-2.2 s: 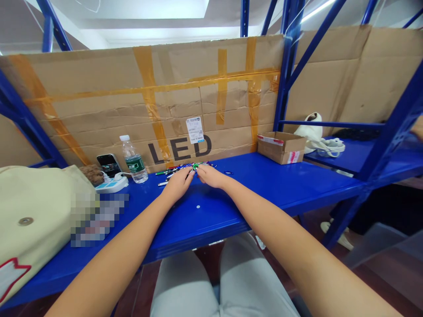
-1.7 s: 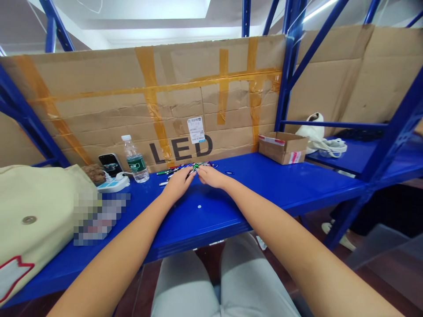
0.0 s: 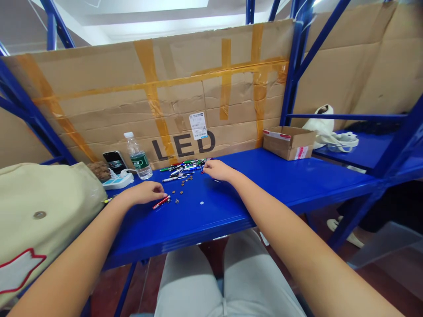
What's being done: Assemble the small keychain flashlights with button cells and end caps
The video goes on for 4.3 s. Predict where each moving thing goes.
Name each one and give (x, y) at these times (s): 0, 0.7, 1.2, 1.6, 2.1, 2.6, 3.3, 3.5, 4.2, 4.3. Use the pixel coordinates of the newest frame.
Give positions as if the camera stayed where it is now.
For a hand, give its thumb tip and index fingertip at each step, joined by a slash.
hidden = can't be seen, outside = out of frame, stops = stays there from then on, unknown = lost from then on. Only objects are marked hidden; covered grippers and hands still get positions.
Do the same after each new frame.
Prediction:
red keychain flashlight: (161, 203) (169, 185) (185, 163) (194, 169) (192, 170) (190, 169) (186, 169) (187, 169) (182, 166) (182, 166)
left hand: (168, 193)/(163, 197) (169, 190)/(169, 189) (195, 163)/(190, 162) (199, 174)/(198, 171) (197, 175)/(196, 171) (196, 173)/(195, 169) (189, 171)/(192, 167) (189, 172)/(193, 169) (188, 167)/(186, 163) (188, 167)/(187, 163)
right hand: (205, 169)/(206, 173) (186, 191)/(182, 193) (198, 165)/(200, 162) (196, 165)/(198, 162) (198, 167)/(196, 165) (197, 168)/(194, 167) (199, 171)/(190, 167) (198, 173)/(192, 169) (195, 177)/(192, 176) (193, 179)/(191, 178)

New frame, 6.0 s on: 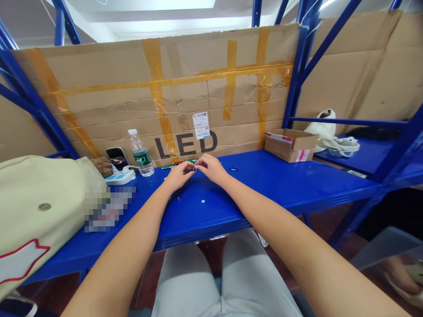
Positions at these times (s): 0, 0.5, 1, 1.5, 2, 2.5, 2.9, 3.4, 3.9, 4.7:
left hand: (195, 172)/(195, 169) (193, 172)/(195, 167) (189, 167)/(187, 160) (190, 168)/(187, 162) (190, 169)/(189, 163) (192, 172)/(191, 165) (198, 176)/(199, 166) (189, 168)/(188, 160) (189, 169)/(188, 160) (193, 173)/(194, 165)
right hand: (197, 166)/(196, 165) (199, 169)/(193, 168) (199, 174)/(192, 171) (195, 178)/(189, 178) (201, 197)/(199, 194) (200, 193)/(200, 193) (198, 169)/(200, 172) (197, 170)/(190, 168) (202, 179)/(194, 179) (196, 169)/(193, 166)

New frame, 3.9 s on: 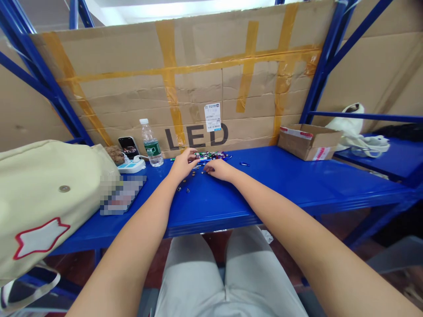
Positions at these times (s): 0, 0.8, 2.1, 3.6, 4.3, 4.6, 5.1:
red keychain flashlight: (193, 158) (199, 160) (202, 162) (198, 162) (205, 155) (207, 153) (201, 158)
left hand: (199, 161)/(198, 152) (203, 166)/(204, 157) (202, 166)/(207, 162) (203, 157)/(203, 165) (208, 154)/(208, 160) (209, 153)/(210, 156) (206, 155)/(205, 164)
right hand: (211, 172)/(203, 172) (206, 161)/(203, 158) (212, 160)/(210, 157) (206, 160)/(208, 162) (209, 153)/(214, 157) (210, 148)/(214, 154) (211, 158)/(210, 160)

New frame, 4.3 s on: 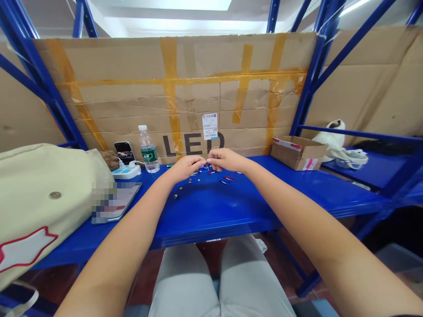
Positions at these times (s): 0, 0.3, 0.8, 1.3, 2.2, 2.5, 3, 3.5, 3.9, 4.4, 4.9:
red keychain flashlight: (204, 164) (205, 162) (199, 166) (208, 165) (198, 164) (199, 167) (212, 174) (211, 173) (205, 167) hidden hidden
left hand: (206, 163)/(206, 168) (207, 161)/(208, 164) (204, 163)/(203, 172) (211, 167)/(211, 168) (202, 164)/(203, 158) (201, 166)/(202, 162) (214, 178)/(214, 174) (218, 174)/(214, 180) (213, 169)/(208, 175) (212, 161)/(209, 168) (210, 174)/(213, 174)
right hand: (207, 162)/(212, 165) (208, 157)/(212, 162) (209, 167)/(208, 168) (212, 162)/(216, 169) (229, 168)/(227, 168) (231, 179)/(231, 180) (222, 174)/(222, 173) (218, 170)/(219, 173) (214, 174)/(214, 174) (238, 151)/(234, 157) (217, 178)/(218, 181)

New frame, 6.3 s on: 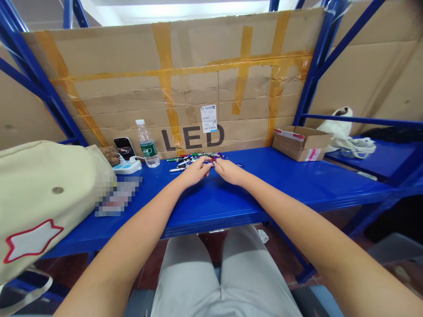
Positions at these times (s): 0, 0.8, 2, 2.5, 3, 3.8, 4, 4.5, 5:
blue keychain flashlight: hidden hidden hidden hidden hidden hidden (199, 148) (197, 147) (198, 183)
left hand: (212, 165)/(214, 162) (211, 165)/(215, 161) (182, 154)/(184, 156) (189, 151)/(192, 153) (195, 152)/(195, 154) (197, 154)/(197, 154) (198, 149)/(199, 148) (194, 146)/(198, 143) (194, 178)/(199, 180)
right hand: (215, 164)/(215, 169) (215, 165)/(215, 171) (215, 151)/(216, 152) (201, 160)/(201, 159) (208, 156)/(206, 155) (212, 151)/(211, 152) (210, 148)/(207, 147) (204, 146)/(200, 143) (208, 147)/(206, 147)

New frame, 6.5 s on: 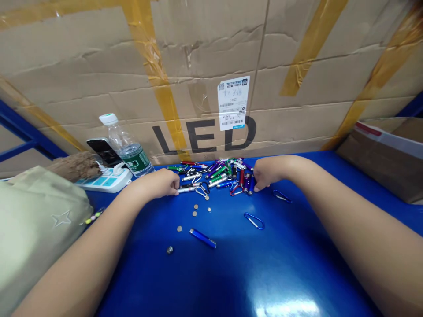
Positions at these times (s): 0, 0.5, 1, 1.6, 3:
left hand: (176, 192)/(176, 192) (187, 188)/(184, 187) (193, 183)/(188, 184) (192, 181)/(187, 183) (184, 174)/(184, 175)
right hand: (255, 193)/(266, 188) (249, 190)/(262, 187) (271, 167)/(276, 167) (265, 179)/(257, 175) (252, 176)/(246, 173)

